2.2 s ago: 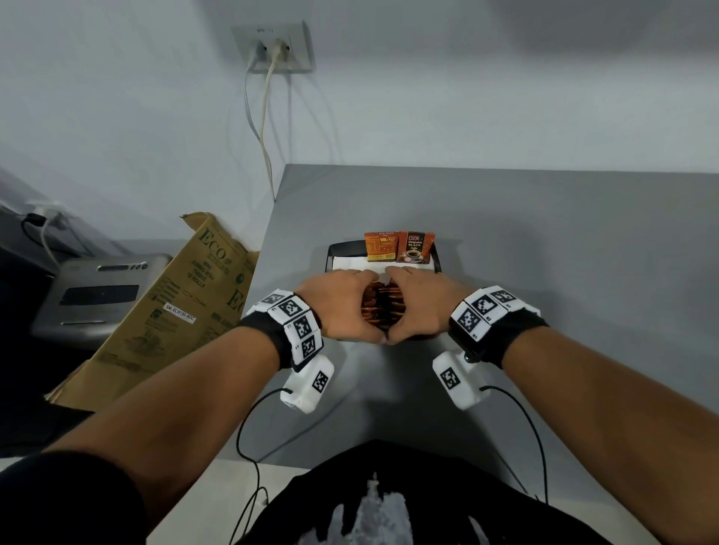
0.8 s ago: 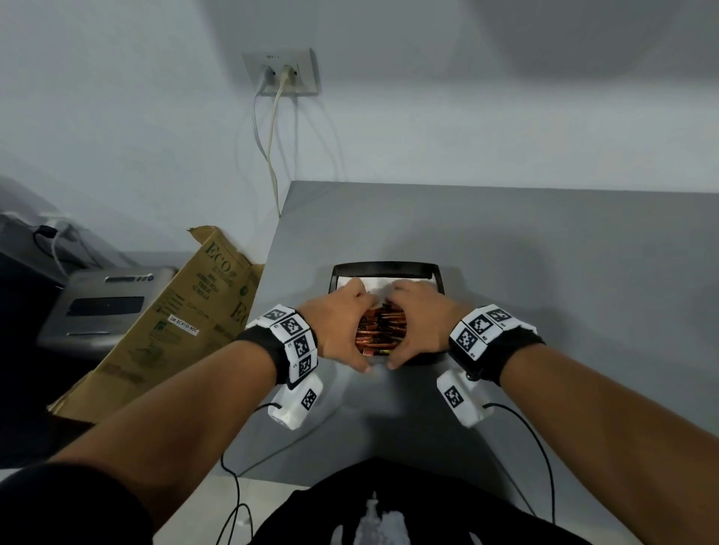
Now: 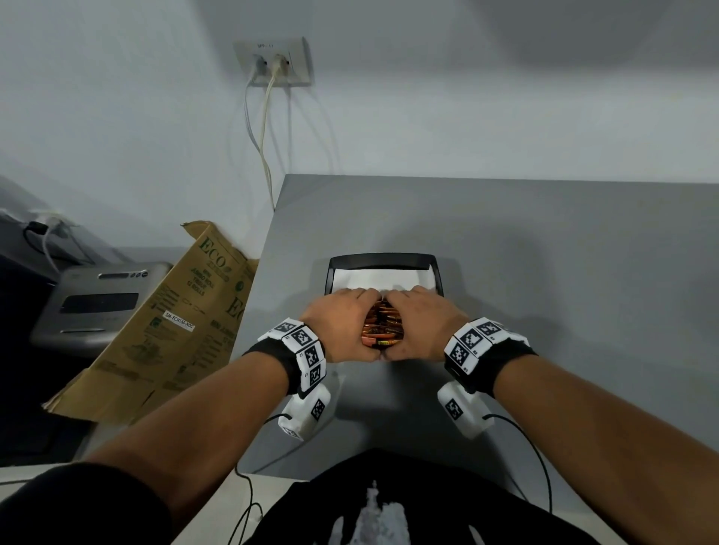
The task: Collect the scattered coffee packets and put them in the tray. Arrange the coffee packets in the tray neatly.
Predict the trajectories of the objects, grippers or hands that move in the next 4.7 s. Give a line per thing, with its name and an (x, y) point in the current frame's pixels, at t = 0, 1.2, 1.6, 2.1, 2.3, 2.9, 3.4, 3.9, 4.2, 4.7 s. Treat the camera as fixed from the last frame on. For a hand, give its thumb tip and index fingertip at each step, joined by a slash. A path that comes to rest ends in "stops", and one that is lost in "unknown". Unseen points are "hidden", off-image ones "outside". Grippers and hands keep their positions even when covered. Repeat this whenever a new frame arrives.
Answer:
pile of orange coffee packets: (382, 324) (384, 327) (384, 327) (421, 336) stops
stack of orange coffee packets: hidden hidden hidden (396, 292) (394, 293) (392, 294) (406, 271) (401, 219) (404, 238) (410, 248)
left hand: (385, 353)/(380, 297) (378, 304)/(379, 293) (374, 299)/(385, 297) (376, 303)/(374, 294) (381, 314)/(373, 300) (377, 311)/(371, 291) (374, 290)/(372, 269) (427, 224)/(432, 218) (427, 251)/(443, 238) (424, 258)/(441, 246)
right hand: (379, 355)/(382, 302) (403, 289)/(394, 279) (405, 303)/(390, 280) (402, 294)/(407, 286) (403, 299)/(406, 289) (400, 298)/(401, 289) (407, 278)/(416, 273) (406, 222)/(400, 212) (410, 271)/(418, 182) (409, 256)/(418, 190)

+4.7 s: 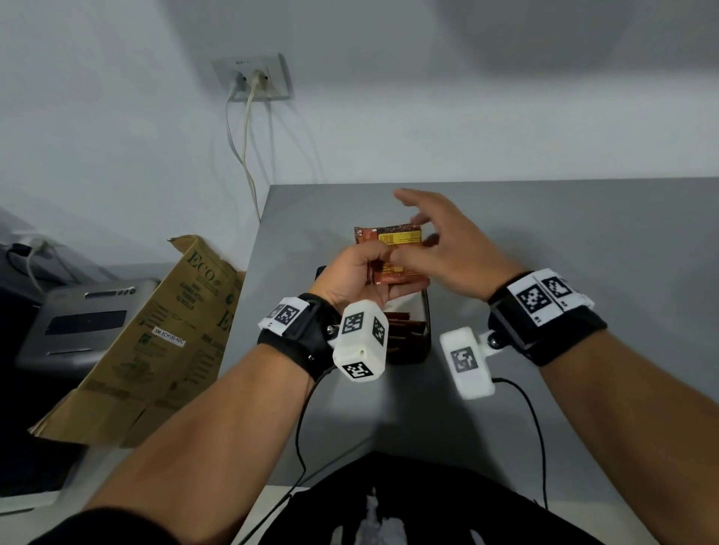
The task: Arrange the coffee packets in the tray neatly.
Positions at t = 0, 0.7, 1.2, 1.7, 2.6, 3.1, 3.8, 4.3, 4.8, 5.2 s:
stack of orange coffee packets: (389, 249) (386, 240) (393, 242) (396, 241) (389, 248) (392, 242) (396, 237) (394, 239) (399, 236) (379, 253)
left hand: (402, 259)/(419, 246) (401, 254)/(406, 241) (397, 253)/(402, 239) (392, 258)/(393, 243) (391, 259)/(387, 240) (391, 262)/(393, 240) (382, 245)/(380, 232) (387, 250)/(382, 232) (372, 233)/(389, 229) (390, 238)/(405, 240)
right hand: (388, 256)/(394, 193) (406, 239)/(413, 209) (411, 234)/(416, 227) (427, 231)/(413, 225) (415, 245)/(404, 238) (415, 235)/(408, 226) (424, 222)/(420, 216) (417, 229)/(412, 220) (411, 228)/(404, 219) (385, 241)/(393, 204)

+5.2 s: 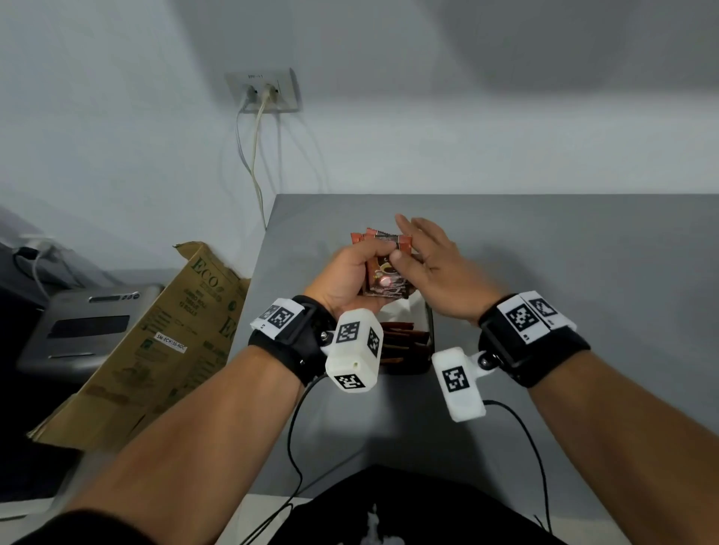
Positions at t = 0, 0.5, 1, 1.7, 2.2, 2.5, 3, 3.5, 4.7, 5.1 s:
stack of orange coffee packets: (384, 263) (385, 280) (377, 265) (322, 262) (326, 267) (329, 268) (343, 262) (327, 254) (307, 260) (308, 262)
orange and black coffee packet: hidden hidden hidden hidden hidden hidden hidden (347, 252) (364, 274) (365, 273)
left hand: (396, 249)/(411, 251) (399, 261)/(400, 242) (394, 272)/(392, 236) (340, 262)/(332, 248) (334, 275)/(337, 259) (332, 274)/(342, 254) (366, 273)/(359, 244) (360, 259)/(351, 243) (329, 261)/(319, 247) (330, 262)/(320, 248)
right hand: (391, 251)/(399, 215) (373, 312)/(358, 243) (397, 245)/(381, 226) (415, 265)/(406, 269) (421, 269)/(408, 272) (414, 264)/(407, 254) (367, 250)/(358, 245) (369, 239)/(360, 241) (391, 262)/(380, 270) (391, 263)/(381, 270)

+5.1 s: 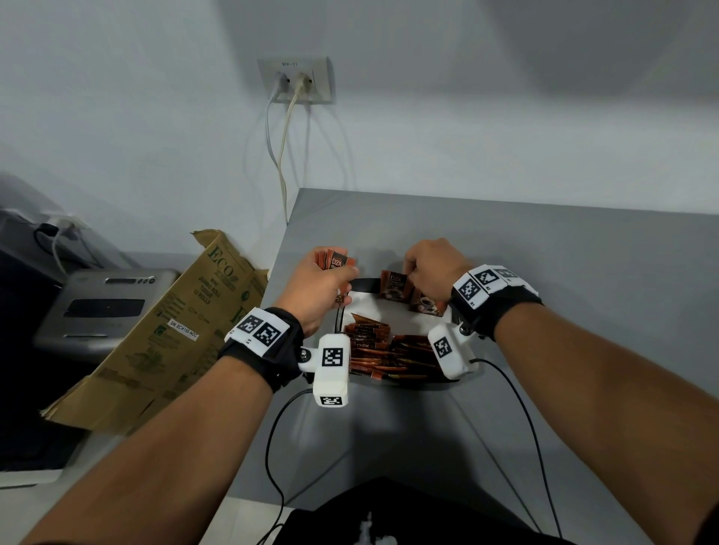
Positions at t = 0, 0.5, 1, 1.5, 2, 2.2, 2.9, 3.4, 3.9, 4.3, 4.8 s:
stack of orange coffee packets: (334, 266) (336, 267) (339, 266) (352, 263) (299, 261) (300, 262) (307, 275) (362, 252) (345, 257) (347, 259) (376, 264)
orange and black coffee packet: hidden hidden hidden hidden (356, 269) (359, 284) (362, 288) stops
orange and black coffee packet: hidden hidden hidden hidden hidden hidden hidden (391, 269) (435, 296) (433, 299) (428, 307)
left hand: (357, 269)/(347, 253) (357, 270)/(349, 254) (361, 273)/(354, 254) (379, 283)/(376, 255) (326, 255)/(314, 251) (324, 261)/(315, 253) (318, 274)/(318, 259) (394, 268)/(384, 245) (366, 272)/(361, 253) (369, 274)/(364, 256) (393, 274)/(394, 248)
right hand: (419, 272)/(407, 279) (445, 278)/(436, 273) (450, 280)/(440, 281) (373, 251)/(366, 247) (374, 246)/(363, 252) (374, 261)/(366, 269) (379, 267)/(371, 272) (401, 252)/(395, 249) (452, 280)/(437, 283) (451, 285)/(442, 285) (406, 244)/(399, 236)

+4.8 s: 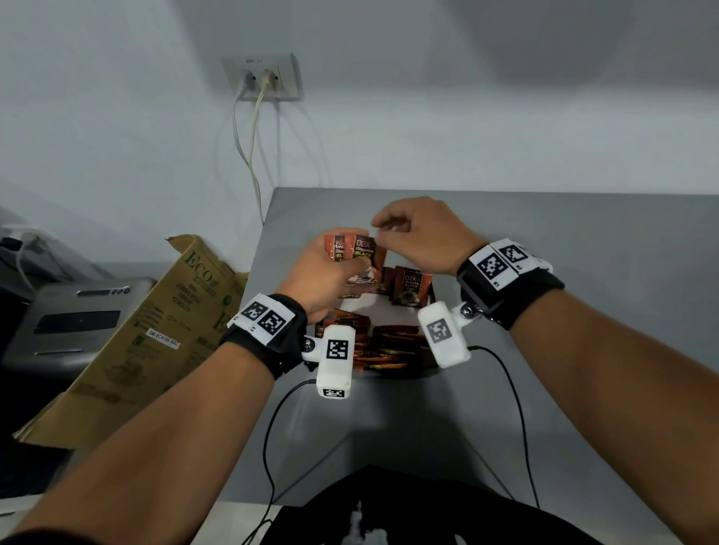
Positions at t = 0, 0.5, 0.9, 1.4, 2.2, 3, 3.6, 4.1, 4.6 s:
stack of orange coffee packets: (352, 256) (300, 255) (302, 256) (311, 263) hidden hidden hidden hidden hidden
orange and black coffee packet: hidden (364, 278) (358, 276) (360, 280) (345, 286) (345, 286) (345, 286) (345, 286) hidden
small bunch of orange coffee packets: hidden hidden hidden hidden hidden hidden (347, 325) (341, 318) (338, 311)
left hand: (368, 266)/(368, 240) (323, 260)/(318, 248) (323, 262)/(318, 251) (319, 278)/(331, 259) (300, 273)/(297, 251) (315, 295)/(310, 269) (339, 327)/(318, 283) (337, 319)/(317, 284) (333, 324)/(313, 288)
right hand: (380, 234)/(373, 228) (387, 266)/(374, 271) (387, 270)/(372, 274) (390, 266)/(373, 272) (352, 266)/(338, 272) (347, 281)/(344, 277) (354, 330)/(351, 313) (340, 328)/(349, 318) (337, 318)/(349, 311)

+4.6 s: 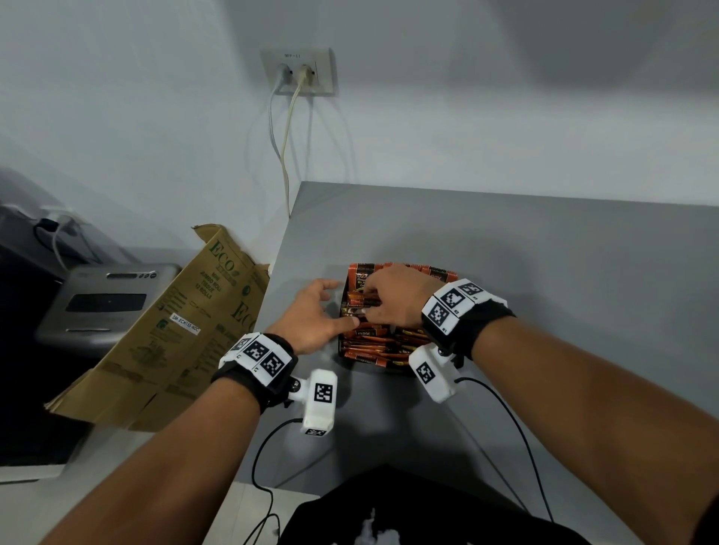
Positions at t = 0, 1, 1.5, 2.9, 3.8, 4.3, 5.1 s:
small bunch of orange coffee packets: (363, 306) (377, 274) (396, 262) (427, 242) (438, 233) (435, 248) (438, 244)
left hand: (357, 318)/(339, 282) (357, 321)/(339, 284) (387, 255)/(382, 241) (434, 236)/(429, 223) (448, 258)/(441, 222) (432, 246)/(420, 212) (420, 268)/(431, 234)
right hand: (362, 312)/(373, 307) (380, 280)/(382, 282) (400, 258)/(392, 250) (449, 240)/(450, 236) (452, 237)/(459, 215) (448, 253)/(438, 245) (451, 239)/(452, 232)

